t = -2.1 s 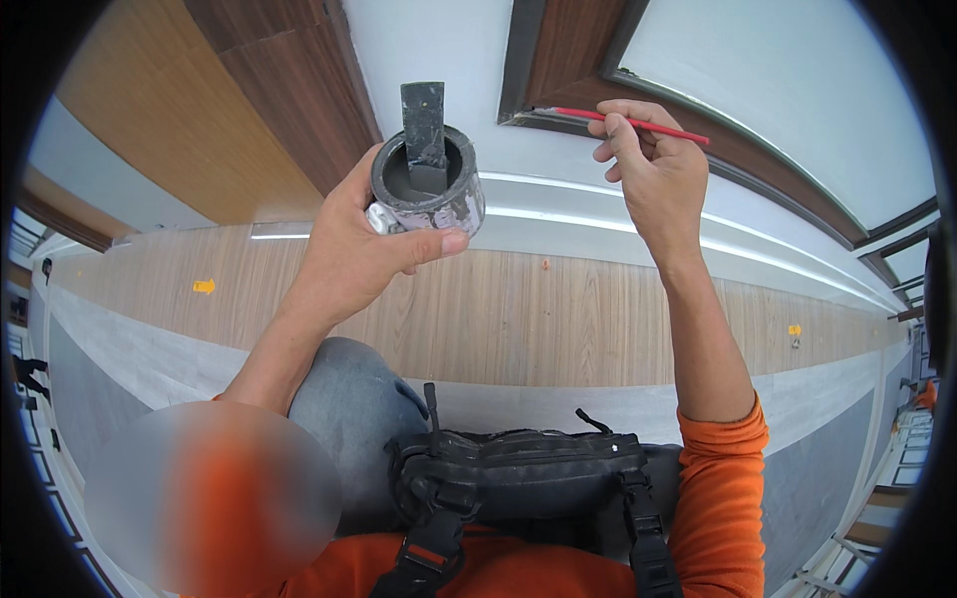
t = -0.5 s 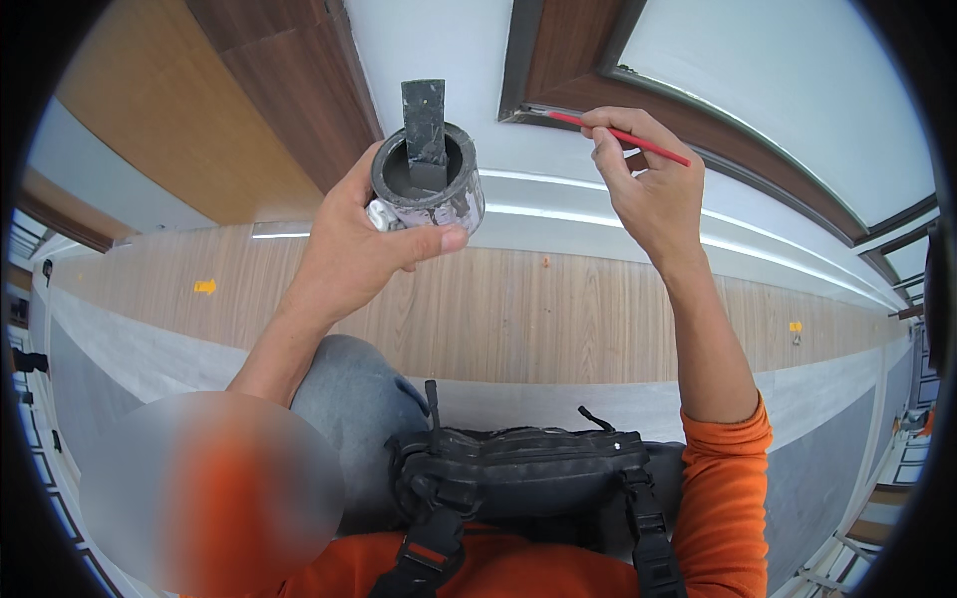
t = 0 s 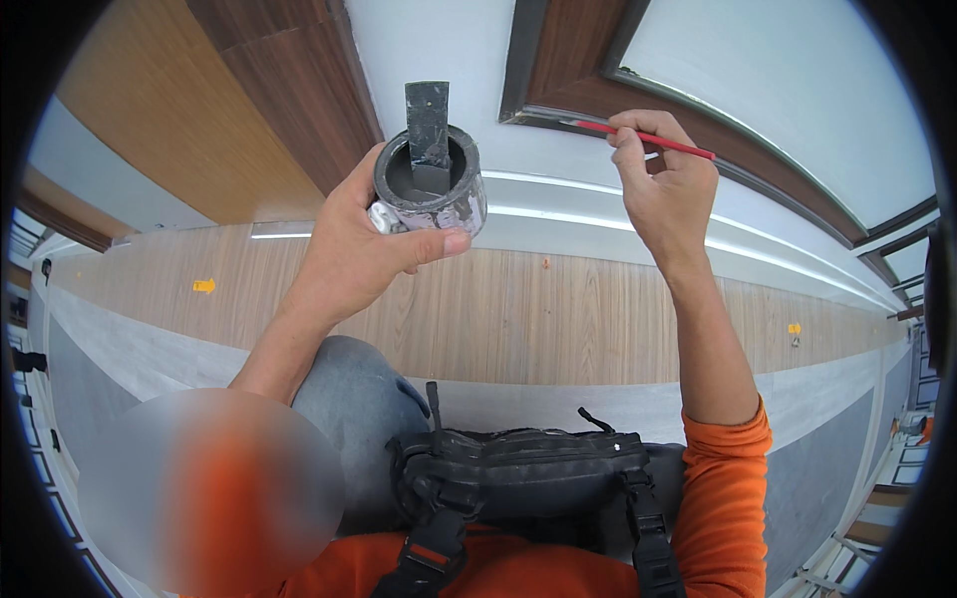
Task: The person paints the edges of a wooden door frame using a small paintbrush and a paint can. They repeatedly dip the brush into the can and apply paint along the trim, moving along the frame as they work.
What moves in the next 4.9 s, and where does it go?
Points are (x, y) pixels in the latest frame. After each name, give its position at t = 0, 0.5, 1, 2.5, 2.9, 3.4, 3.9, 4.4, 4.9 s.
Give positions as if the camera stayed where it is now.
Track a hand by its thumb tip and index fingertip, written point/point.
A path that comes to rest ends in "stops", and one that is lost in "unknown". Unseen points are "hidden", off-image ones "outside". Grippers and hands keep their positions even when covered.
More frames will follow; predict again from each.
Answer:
small paint can with stir stick: (429, 182) (429, 184) (483, 218) (449, 179) (459, 176) (439, 171) stops
thin red paintbrush: (636, 135) (636, 125) (636, 166) (583, 133) (565, 144) (614, 145) (612, 147) (598, 161) (606, 156)
left hand: (465, 240)/(437, 171) (464, 242)/(436, 166) (493, 284)/(481, 184) (476, 232)/(446, 159) (484, 226)/(452, 157) (470, 216)/(439, 155) stops
right hand: (624, 131)/(617, 123) (634, 116)/(620, 109) (611, 162)/(597, 165) (634, 136)/(608, 131) (622, 150)/(599, 142) (629, 147)/(613, 137) (617, 148)/(603, 135) (591, 163)/(580, 147) (595, 158)/(587, 141)

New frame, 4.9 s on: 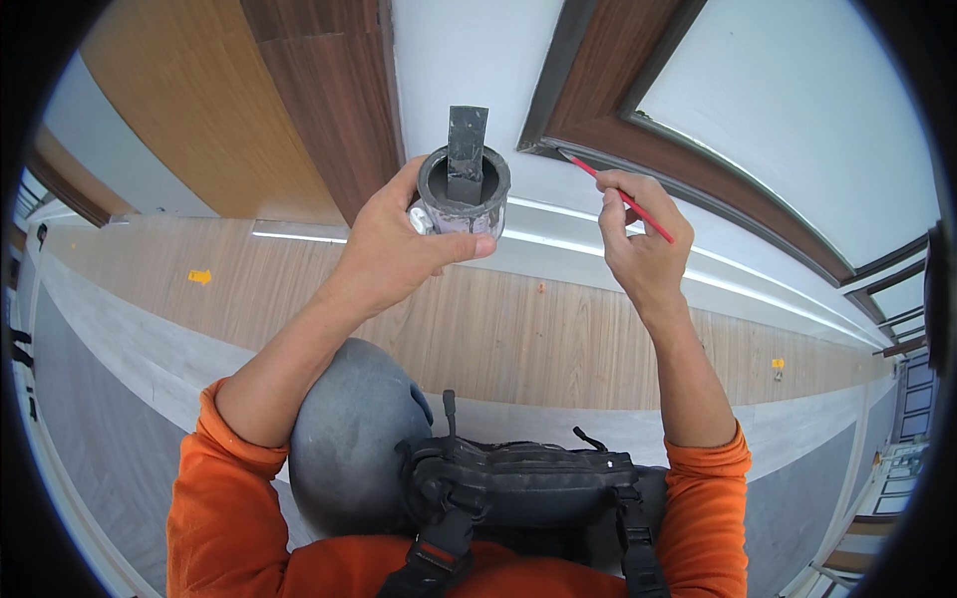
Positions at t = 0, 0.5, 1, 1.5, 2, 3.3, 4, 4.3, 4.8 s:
small paint can with stir stick: (462, 193) (462, 193) (457, 193) (458, 192) (460, 194) (478, 207) (498, 231) (493, 221) (493, 221)
thin red paintbrush: (619, 194) (640, 200) (612, 194) (597, 200) (607, 199) (663, 184) (636, 219) (650, 200) (632, 215)
left hand: (491, 244)/(465, 181) (490, 245)/(467, 182) (490, 245)/(462, 188) (489, 245)/(463, 181) (492, 245)/(463, 182) (496, 264)/(476, 179) (506, 288)/(493, 193) (503, 279)/(483, 191) (501, 278)/(483, 193)
right hand: (609, 195)/(603, 179) (626, 194)/(624, 183) (602, 194)/(595, 181) (587, 200)/(583, 189) (594, 196)/(591, 185) (699, 175)/(667, 175) (601, 209)/(596, 218) (676, 182)/(646, 188) (626, 211)/(618, 212)

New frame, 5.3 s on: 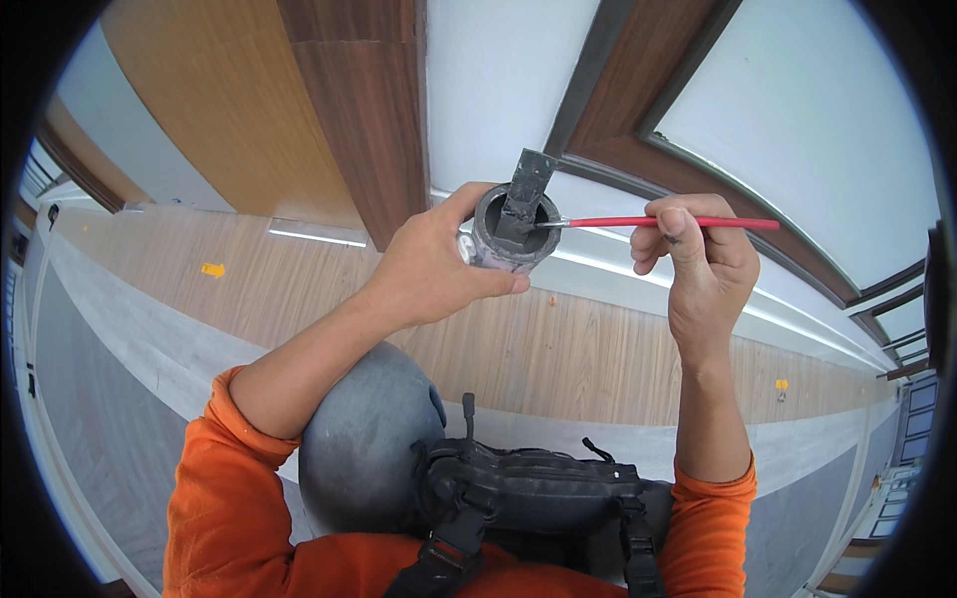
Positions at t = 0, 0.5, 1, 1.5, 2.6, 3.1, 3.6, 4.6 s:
small paint can with stir stick: (514, 230) (498, 209) (502, 205) (491, 204) stops
thin red paintbrush: (658, 221) (641, 185) (628, 200) (639, 202) (631, 215) (636, 214) (632, 219) (617, 224)
left hand: (523, 286)/(505, 202) (519, 263)/(496, 191) (525, 260)/(496, 188) (512, 255)/(487, 189) stops
right hand: (665, 210)/(654, 211) (687, 198)/(669, 198) (677, 200)/(652, 197) (659, 210)/(645, 197) (633, 214)/(621, 200) (634, 213)/(623, 199) (623, 217)/(616, 202) (612, 224)/(606, 212)

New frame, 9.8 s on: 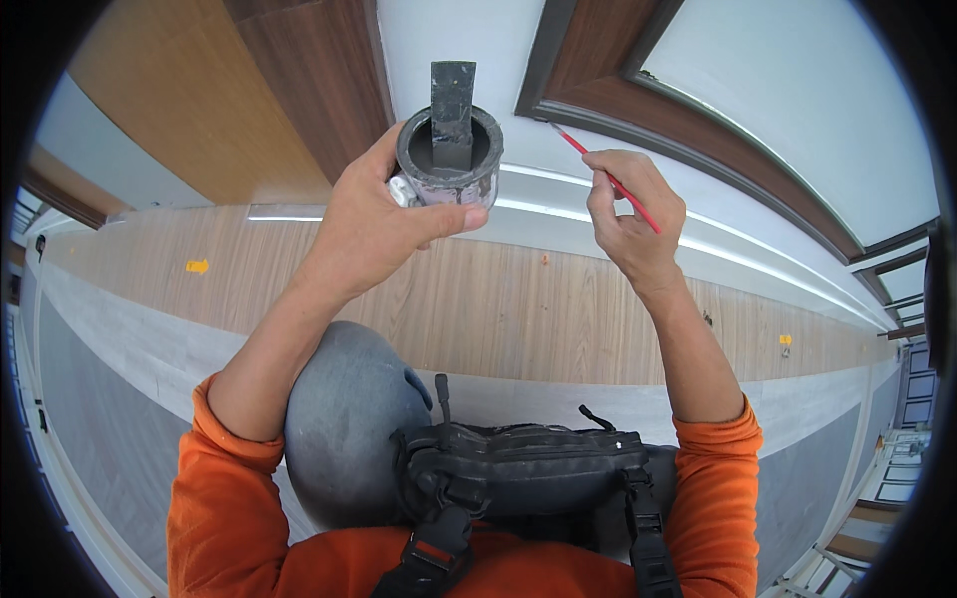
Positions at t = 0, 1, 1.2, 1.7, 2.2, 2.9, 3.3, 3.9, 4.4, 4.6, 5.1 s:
small paint can with stir stick: (449, 158) (448, 159) (450, 158) (450, 159) (401, 155) (392, 216) (400, 222) (399, 222) (396, 225) (395, 225) (386, 229)
thin red paintbrush: (607, 173) (643, 160) (641, 154) (610, 164) (631, 164) (605, 155) (595, 173) (620, 157) (593, 176) (618, 169) (618, 178)
left hand: (483, 215)/(456, 151) (482, 214)/(458, 152) (483, 214)/(459, 152) (482, 215)/(457, 152) (432, 213)/(403, 133) (400, 262)/(377, 180) (409, 271)/(386, 185) (412, 273)/(388, 187) (411, 271)/(388, 187) (411, 272)/(388, 189) (406, 272)/(385, 195)
right hand: (597, 175)/(589, 163) (630, 159)/(622, 146) (641, 155)/(633, 146) (604, 163)/(594, 153) (621, 163)/(613, 150) (606, 165)/(591, 151) (592, 175)/(575, 160) (607, 164)/(595, 149) (594, 177)/(578, 163) (607, 168)/(597, 154) (611, 174)/(605, 157)

